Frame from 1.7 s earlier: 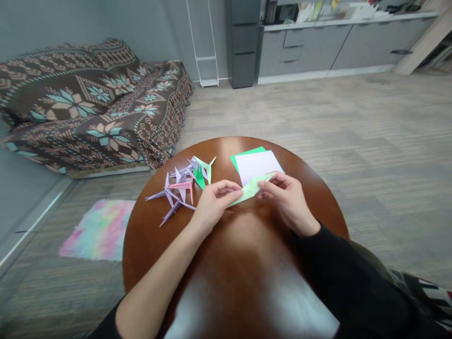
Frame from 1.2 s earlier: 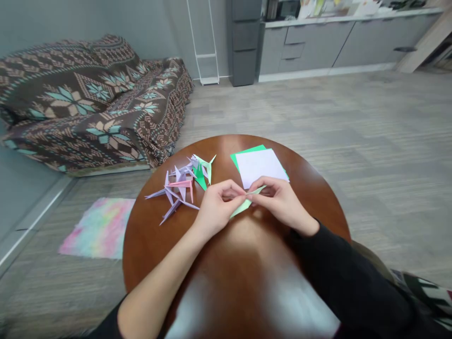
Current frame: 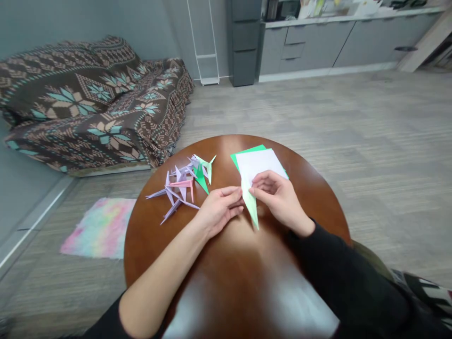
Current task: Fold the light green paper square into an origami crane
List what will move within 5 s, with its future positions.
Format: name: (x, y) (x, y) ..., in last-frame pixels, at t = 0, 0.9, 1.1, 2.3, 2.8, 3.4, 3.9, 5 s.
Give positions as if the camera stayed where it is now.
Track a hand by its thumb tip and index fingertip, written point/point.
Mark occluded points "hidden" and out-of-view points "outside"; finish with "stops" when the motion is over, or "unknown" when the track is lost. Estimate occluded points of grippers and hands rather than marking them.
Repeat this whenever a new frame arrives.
light green folded origami paper: (249, 199) (246, 205) (247, 206) (242, 206) (241, 207) (241, 208) (243, 214) (245, 216)
left hand: (248, 191)/(249, 193) (250, 194)/(249, 195) (255, 198)/(254, 199) (252, 195)/(250, 198) (254, 193)/(253, 196) (251, 190)/(247, 195) (255, 194)/(253, 197) (255, 195)/(253, 199)

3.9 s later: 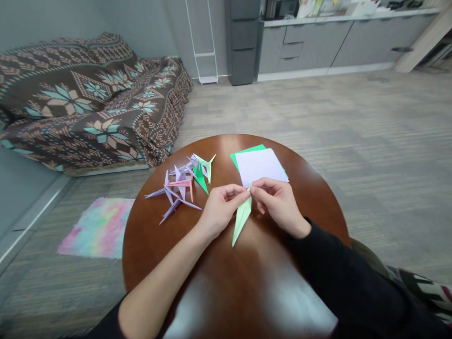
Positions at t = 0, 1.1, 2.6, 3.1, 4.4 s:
light green folded origami paper: (243, 213) (245, 214) (241, 184) (234, 177) (246, 181)
left hand: (255, 193)/(253, 196) (255, 194)/(253, 198) (216, 169)/(220, 170) (242, 187)/(213, 160) (253, 196)/(248, 196)
right hand: (250, 188)/(250, 193) (252, 182)/(255, 187) (256, 178)/(259, 184) (242, 188)/(244, 193) (245, 191)/(251, 195)

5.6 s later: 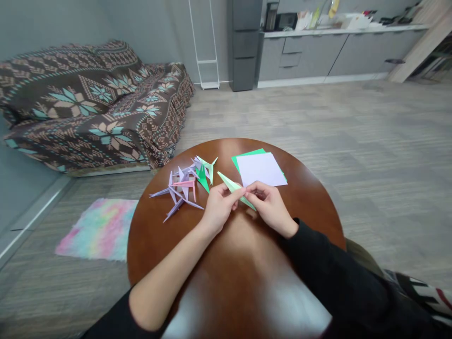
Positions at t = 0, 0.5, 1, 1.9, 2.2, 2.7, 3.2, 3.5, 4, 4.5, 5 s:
light green folded origami paper: (236, 187) (226, 185) (220, 182) (230, 179) (228, 180) (240, 187) (244, 184) (238, 183) (235, 184) (233, 184) (240, 185)
left hand: (248, 190)/(244, 192) (238, 184)/(231, 189) (234, 181)/(227, 186) (242, 187)/(241, 188) (241, 186)/(238, 186) (241, 188)/(233, 187) (243, 191)/(242, 191) (243, 192)/(239, 194) (246, 192)/(238, 195) (231, 179)/(236, 188) (249, 193)/(245, 197)
right hand: (244, 193)/(244, 197) (248, 196)/(245, 196) (247, 197)/(246, 199) (243, 195)/(245, 198) (244, 189)/(245, 194) (245, 190)/(248, 188) (246, 189)/(249, 193) (243, 194)/(242, 193) (247, 193)/(246, 195) (245, 197)/(237, 194) (243, 194)/(245, 190)

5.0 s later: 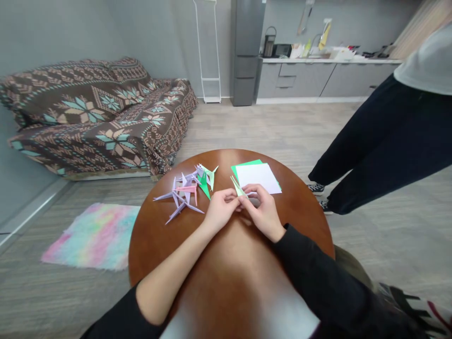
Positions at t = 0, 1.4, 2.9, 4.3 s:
light green folded origami paper: (239, 190) (244, 204) (248, 200) (242, 199)
right hand: (241, 198)/(244, 195) (245, 192)/(248, 194) (253, 185)/(254, 190) (244, 195)/(245, 196)

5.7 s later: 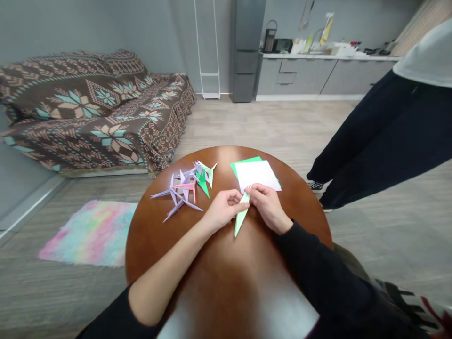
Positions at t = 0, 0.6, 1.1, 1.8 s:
left hand: (253, 206)/(245, 205) (251, 200)/(243, 204) (248, 196)/(246, 197) (250, 195)/(245, 197)

